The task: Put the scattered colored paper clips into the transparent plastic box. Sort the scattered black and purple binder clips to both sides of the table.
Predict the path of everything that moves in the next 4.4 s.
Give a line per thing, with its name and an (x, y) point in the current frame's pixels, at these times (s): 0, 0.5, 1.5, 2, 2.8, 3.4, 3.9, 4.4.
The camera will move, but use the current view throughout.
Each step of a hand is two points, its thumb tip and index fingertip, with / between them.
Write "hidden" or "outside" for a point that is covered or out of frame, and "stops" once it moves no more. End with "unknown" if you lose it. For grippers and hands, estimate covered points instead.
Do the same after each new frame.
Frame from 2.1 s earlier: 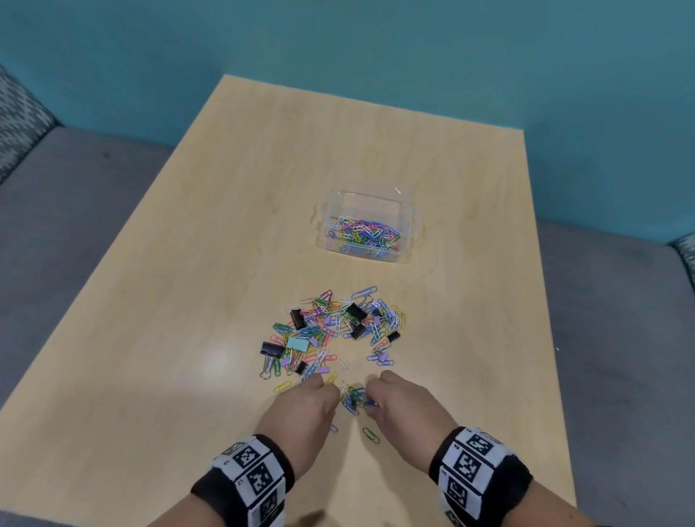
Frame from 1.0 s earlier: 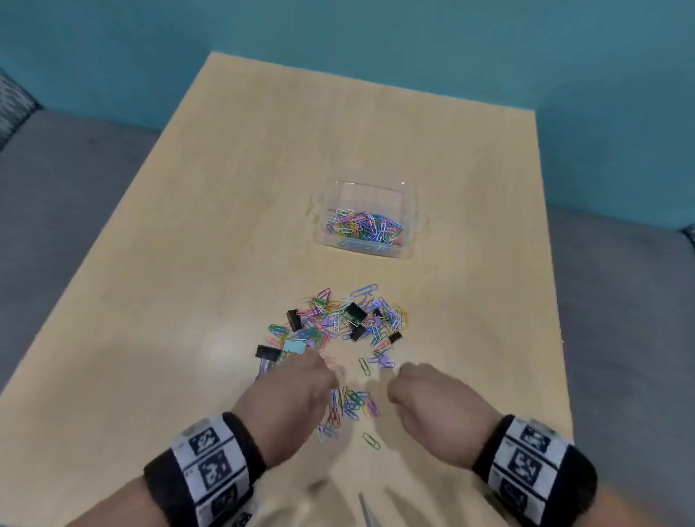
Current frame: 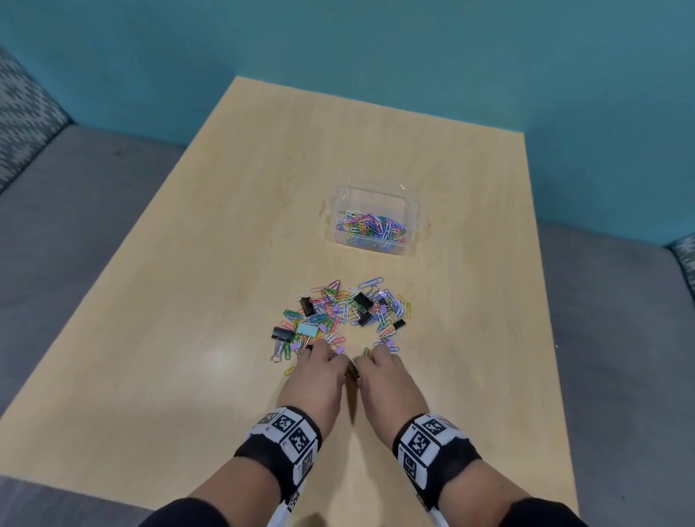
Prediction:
medium black binder clip: (363, 300) (363, 300) (363, 300) (365, 312) (370, 334) (373, 318) stops
bunch of colored paper clips: (352, 368) (357, 375) (377, 216) hidden hidden hidden hidden hidden
bunch of colored paper clips: hidden hidden hidden hidden (328, 355) (326, 380) (330, 395) (330, 398)
left hand: (326, 380)/(338, 373) (316, 412)/(330, 393) (353, 210)/(358, 204) (318, 348)/(322, 343) (295, 409)/(296, 375) (314, 450)/(315, 415) (308, 449)/(310, 422) (297, 417)/(304, 383)
right hand: (371, 393)/(359, 379) (393, 414)/(376, 395) (399, 212)/(397, 217) (362, 340)/(349, 322) (371, 381)/(354, 355) (356, 396)/(339, 363) (370, 408)/(344, 383) (358, 411)/(349, 376)

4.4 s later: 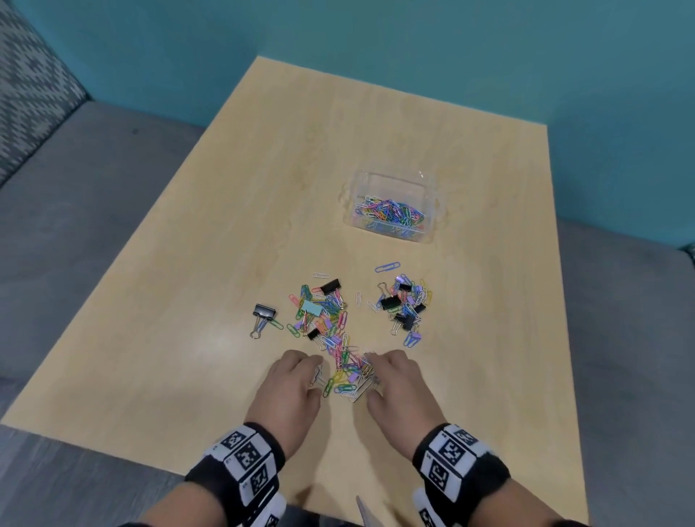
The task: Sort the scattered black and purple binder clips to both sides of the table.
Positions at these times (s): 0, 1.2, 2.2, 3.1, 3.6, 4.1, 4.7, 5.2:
bunch of colored paper clips: (346, 377) (355, 371) (398, 202) hidden hidden hidden hidden hidden
left hand: (314, 394)/(321, 361) (313, 382)/(324, 376) (377, 200)/(386, 192) (329, 396)/(338, 358) (306, 380)/(341, 349) (299, 362)/(314, 346) (290, 303)/(313, 268) (288, 309)/(305, 298)
right hand: (374, 391)/(366, 356) (383, 370)/(386, 371) (415, 207)/(419, 194) (368, 405)/(366, 361) (401, 348)/(388, 321) (419, 288)/(404, 270) (378, 289)/(373, 277) (350, 327)/(331, 305)

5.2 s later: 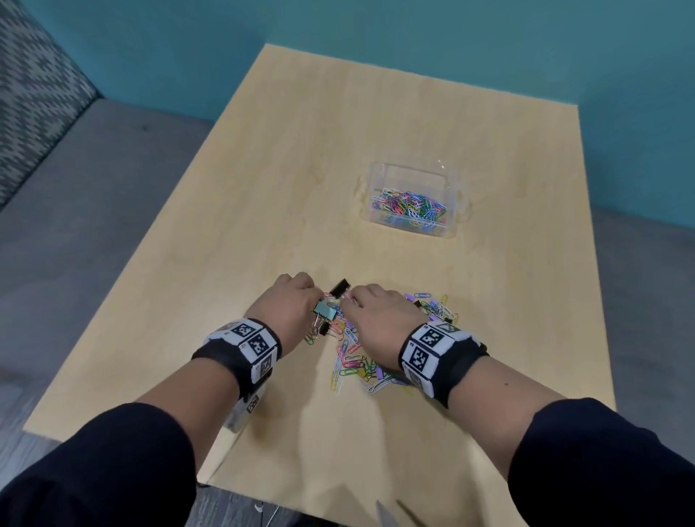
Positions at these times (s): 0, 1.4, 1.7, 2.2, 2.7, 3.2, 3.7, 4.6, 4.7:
large black binder clip: (280, 316) (280, 316) (280, 316) (264, 348) (264, 377) (256, 348) (248, 321) stops
light blue binder clip: (325, 311) (298, 332) stops
pile of colored paper clips: (361, 366) (357, 342) (356, 344) (378, 353) stops
left hand: (305, 311)/(322, 298) (304, 411)/(315, 398) (306, 396)/(322, 370) (260, 403)/(264, 390) (258, 393)/(251, 374) (277, 369)/(272, 369) (238, 321)/(240, 309) (276, 359)/(292, 339) (277, 358)/(288, 345)
right hand: (370, 329)/(349, 306) (361, 400)/(344, 374) (364, 395)/(345, 370) (305, 401)/(293, 367) (322, 413)/(313, 376) (334, 443)/(324, 405) (275, 414)/(272, 367) (327, 427)/(329, 379) (316, 411)/(319, 361)

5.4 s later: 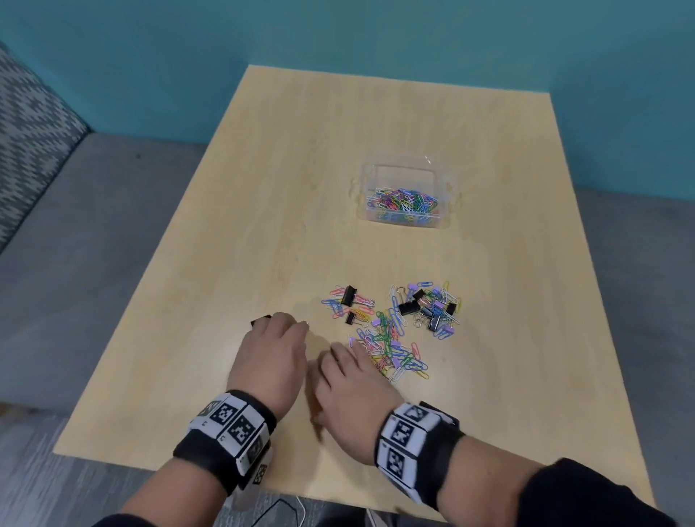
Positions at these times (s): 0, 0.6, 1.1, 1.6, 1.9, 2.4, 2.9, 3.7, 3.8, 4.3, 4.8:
medium black binder clip: (349, 296) (349, 296) (349, 296) (349, 296) (349, 296) (333, 288) (318, 281) (305, 284) stops
pile of colored paper clips: (389, 348) (389, 348) (389, 348) (389, 348) (389, 348) (384, 339) (377, 357) stops
left hand: (295, 351)/(302, 341) (317, 372)/(342, 348) (360, 353)/(360, 351) (304, 326)/(303, 329) (327, 345)/(341, 315) (336, 308)/(348, 300) (320, 284)/(311, 291) (344, 335)/(348, 331) (345, 333)/(350, 329) (321, 310)/(316, 304) (346, 317)/(351, 311)
right hand: (322, 408)/(321, 357) (364, 412)/(364, 375) (387, 432)/(378, 394) (348, 402)/(352, 354) (354, 414)/(358, 371) (375, 385)/(361, 360) (382, 347)/(357, 325) (406, 340)/(407, 342) (387, 332)/(389, 330) (388, 325)/(382, 316) (410, 304)/(404, 305)

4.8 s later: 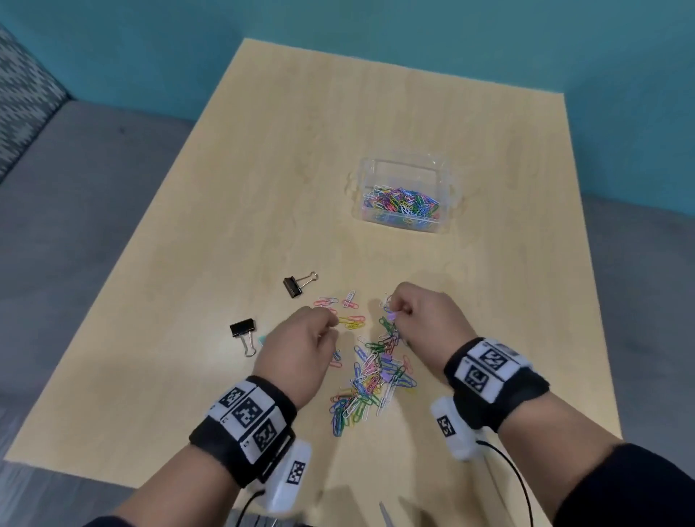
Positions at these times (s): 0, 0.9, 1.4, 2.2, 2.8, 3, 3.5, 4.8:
small purple binder clip: hidden hidden hidden hidden (284, 339) (269, 364) stops
small purple binder clip: hidden hidden (442, 365) (469, 346) (485, 335) (486, 334) stops
pile of colored paper clips: (369, 382) (369, 382) (369, 382) (369, 382) (369, 382) (369, 382) (369, 382) (415, 392)
left hand: (333, 329)/(339, 323) (328, 351)/(332, 345) (395, 356)/(384, 350) (392, 360)/(391, 363) (288, 359)/(293, 359) (275, 364)/(274, 368) (348, 453)/(351, 427) (384, 341)/(383, 310)
right hand: (403, 317)/(397, 318) (398, 383)/(383, 376) (448, 376)/(453, 371) (476, 356)/(476, 350) (497, 341)/(494, 344) (500, 338)/(492, 335) (445, 438)/(437, 387) (430, 408)/(409, 373)

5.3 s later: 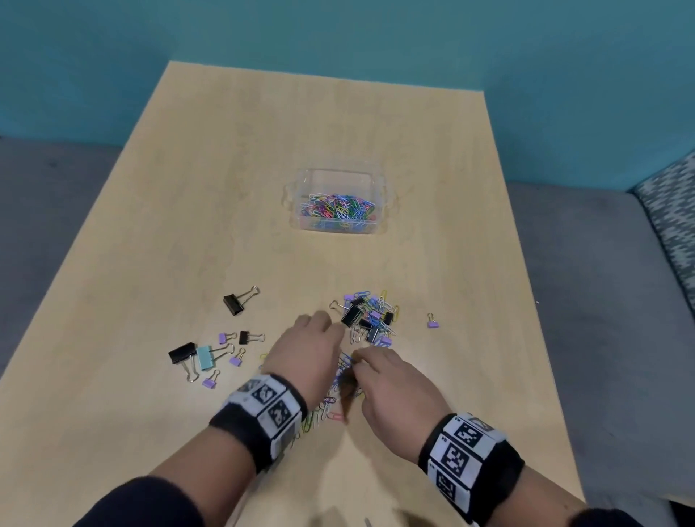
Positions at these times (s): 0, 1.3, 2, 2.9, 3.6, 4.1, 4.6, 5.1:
medium black binder clip: (352, 316) (314, 301) (302, 293) (302, 293) (302, 293) (302, 293) (302, 293) hidden
small black binder clip: (365, 324) (422, 335) hidden hidden (421, 334) stops
small black binder clip: (358, 302) (358, 302) (358, 302) (358, 302) (358, 302) (358, 302) (346, 308) (333, 314)
pile of colored paper clips: (339, 386) (350, 371) stops
left hand: (333, 347)/(337, 338) (311, 304)/(310, 298) (358, 325)/(359, 314) (341, 353)/(356, 328) (349, 374)/(345, 349) (340, 369)/(348, 350) (336, 328)/(352, 309) (315, 319)/(330, 306)
right hand: (374, 394)/(357, 385) (422, 342)/(428, 341) (385, 342)/(386, 339) (411, 365)/(399, 343) (378, 382)/(368, 358) (378, 370)/(369, 347) (372, 367)/(360, 359) (352, 352)/(351, 323)

